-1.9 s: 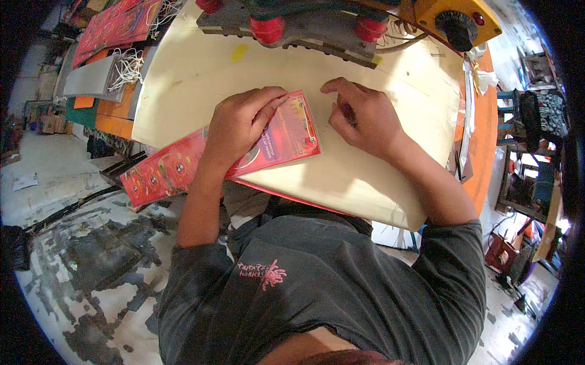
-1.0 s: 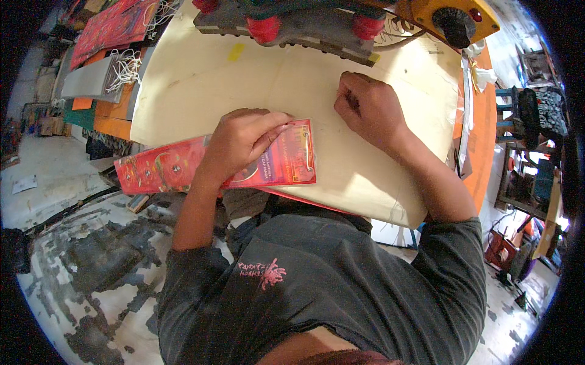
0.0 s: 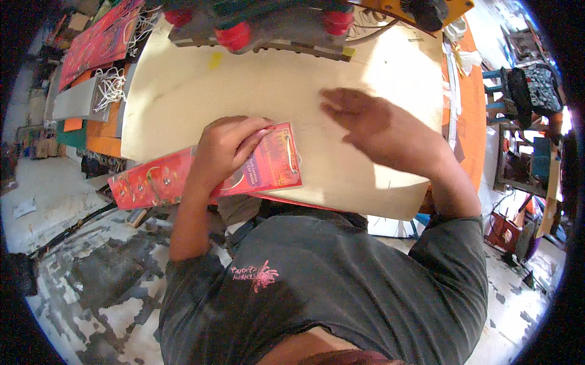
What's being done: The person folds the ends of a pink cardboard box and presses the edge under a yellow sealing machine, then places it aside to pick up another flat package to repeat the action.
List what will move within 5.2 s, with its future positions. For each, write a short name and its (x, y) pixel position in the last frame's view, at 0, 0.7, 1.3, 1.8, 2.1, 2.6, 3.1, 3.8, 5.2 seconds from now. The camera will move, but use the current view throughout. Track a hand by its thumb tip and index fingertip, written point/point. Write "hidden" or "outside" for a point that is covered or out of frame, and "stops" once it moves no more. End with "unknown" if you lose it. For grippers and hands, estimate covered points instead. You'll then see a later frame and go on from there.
long red printed package in clear sleeve with string loop: (190, 171) (219, 172) (225, 172) (216, 172) (216, 161) (215, 157) (219, 157) (216, 155) (206, 164)
left hand: (263, 134)/(266, 124) (261, 131)/(263, 123) (259, 128)/(261, 119) (261, 128)/(260, 121) (249, 113)/(247, 106) (256, 98)/(255, 94) (253, 100)/(252, 95) (256, 101)/(252, 96) (248, 137)/(232, 113)
right hand: (348, 141)/(329, 108) (415, 133)/(410, 100) (410, 232)/(389, 218) (394, 195)/(383, 185) (334, 157)/(329, 146) (302, 135)/(307, 139) (304, 122)/(300, 130) (307, 127)/(286, 92) (320, 110)/(308, 115)

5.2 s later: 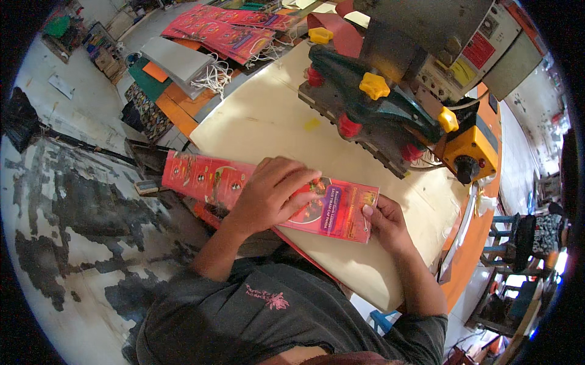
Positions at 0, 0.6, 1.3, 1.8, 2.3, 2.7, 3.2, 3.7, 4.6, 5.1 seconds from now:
long red printed package in clear sleeve with string loop: (267, 195) (265, 149) (237, 124) (231, 120) (243, 127) (256, 131) (256, 131) (226, 108) (218, 34) (216, 29)
left hand: (315, 196)/(317, 174) (274, 180)/(272, 157) (220, 142)/(214, 118) (212, 139)/(206, 114) (236, 143)/(228, 119) (247, 149)/(242, 125) (248, 149)/(246, 128) (197, 117)/(201, 101) (206, 47)/(201, 42) (193, 75)/(181, 69)
right hand: (367, 203)/(355, 202) (357, 221)/(351, 197) (347, 222)/(342, 215) (347, 222)/(343, 217) (349, 228)/(353, 178) (352, 232)/(361, 173) (352, 233)/(360, 171) (352, 232)/(349, 180) (351, 232)/(343, 193) (351, 232)/(341, 199)

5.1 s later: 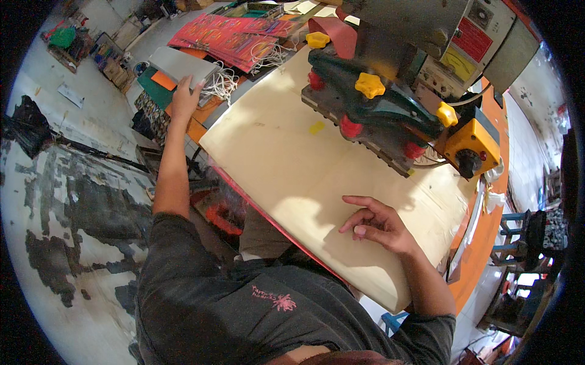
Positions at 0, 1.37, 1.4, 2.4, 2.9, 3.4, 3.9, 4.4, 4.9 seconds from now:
long red printed package in clear sleeve with string loop: (181, 65) (170, 87) (171, 86) (324, 218) (334, 219) (335, 218) (335, 220) (328, 221) (314, 224)
left hand: (203, 82)/(191, 77) (220, 102)/(221, 92) (224, 102)/(224, 91) (347, 160)/(345, 163) (358, 168)/(358, 161) (361, 171)/(364, 161) (363, 171)/(366, 161) (361, 172)/(364, 166) (350, 186)/(347, 181)
right hand: (357, 232)/(347, 199) (356, 230)/(347, 202) (356, 230)/(347, 202) (375, 214)/(362, 196) (374, 199)/(376, 175) (375, 203)/(376, 176) (377, 203)/(376, 180) (371, 205)/(371, 186) (367, 203)/(370, 210)

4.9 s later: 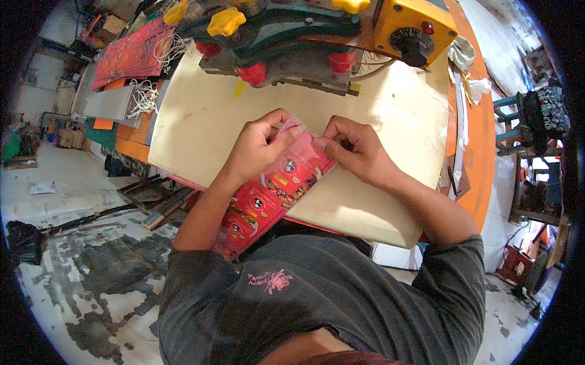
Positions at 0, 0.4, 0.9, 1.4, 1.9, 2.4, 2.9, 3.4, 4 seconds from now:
long red printed package in clear sleeve with string loop: (270, 192) (271, 193) (267, 198) (262, 180) stops
left hand: (297, 133)/(294, 128) (295, 143)/(300, 119) (294, 150)/(303, 126) (280, 115)/(281, 96) (294, 127)/(280, 100) (295, 128)/(276, 91) stops
right hand: (321, 143)/(331, 148) (325, 136)/(334, 138) (336, 135)/(334, 127) (324, 151)/(311, 123) (323, 158)/(313, 128) (327, 153)/(314, 125) stops

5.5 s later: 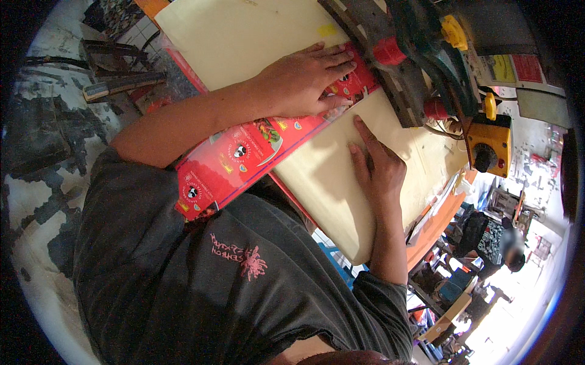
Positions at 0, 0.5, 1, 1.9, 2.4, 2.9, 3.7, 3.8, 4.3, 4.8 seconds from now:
left hand: (345, 104)/(352, 65) (334, 112)/(345, 95) (333, 116)/(341, 101) (331, 115)/(340, 102) (329, 115)/(337, 102) (330, 116)/(336, 102) (328, 115)/(338, 102) (329, 115)/(338, 101) (336, 107)/(349, 80) (334, 107)/(350, 74)

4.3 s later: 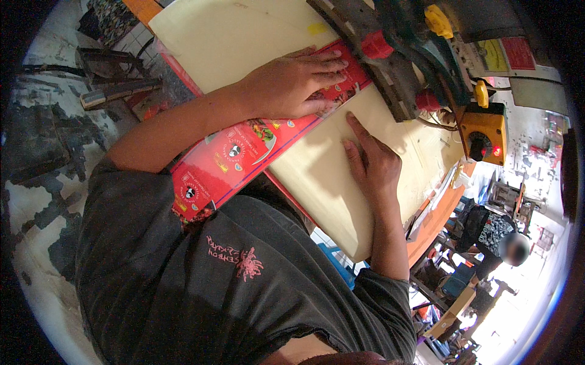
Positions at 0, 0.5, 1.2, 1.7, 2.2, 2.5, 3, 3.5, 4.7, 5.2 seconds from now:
long red printed package in clear sleeve with string loop: (270, 127) (269, 126) (268, 124) (278, 136) (278, 143) (270, 153) (264, 149) (262, 150) (222, 80) (257, 110)
left hand: (329, 105)/(341, 78) (327, 105)/(342, 72) (328, 93)/(340, 63) (323, 111)/(349, 84) (333, 125)/(350, 102) (338, 140)/(340, 125) (335, 144)/(335, 128) (335, 145)/(334, 128) (264, 23)/(269, 6) (317, 86)/(322, 71)
right hand: (348, 142)/(353, 115) (348, 142)/(352, 115) (346, 144)/(366, 109) (360, 142)/(374, 119) (361, 133)/(366, 131) (363, 135)/(362, 136) (370, 135)/(363, 136) (364, 139)/(364, 139) (370, 138)/(372, 140) (361, 141)/(361, 133)

